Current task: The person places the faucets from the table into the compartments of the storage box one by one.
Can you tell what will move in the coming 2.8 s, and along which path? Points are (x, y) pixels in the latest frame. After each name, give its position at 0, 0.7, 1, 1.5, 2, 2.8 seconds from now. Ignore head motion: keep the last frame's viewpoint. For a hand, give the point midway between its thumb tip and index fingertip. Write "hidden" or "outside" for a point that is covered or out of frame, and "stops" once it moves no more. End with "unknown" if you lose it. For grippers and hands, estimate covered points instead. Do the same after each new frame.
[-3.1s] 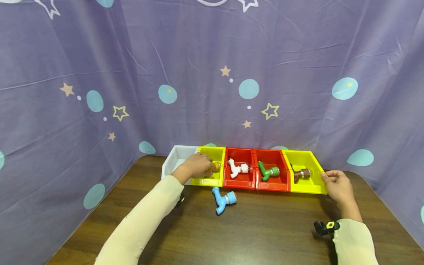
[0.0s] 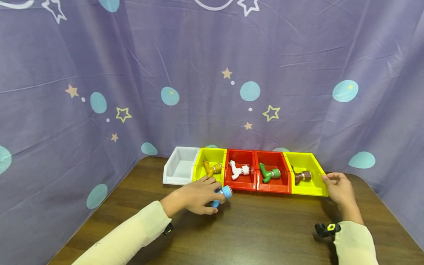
light blue plastic faucet: (221, 196) (201, 175) (190, 167) (182, 163) (184, 163) (186, 165)
left hand: (215, 207) (197, 185) (187, 178) (178, 173) stops

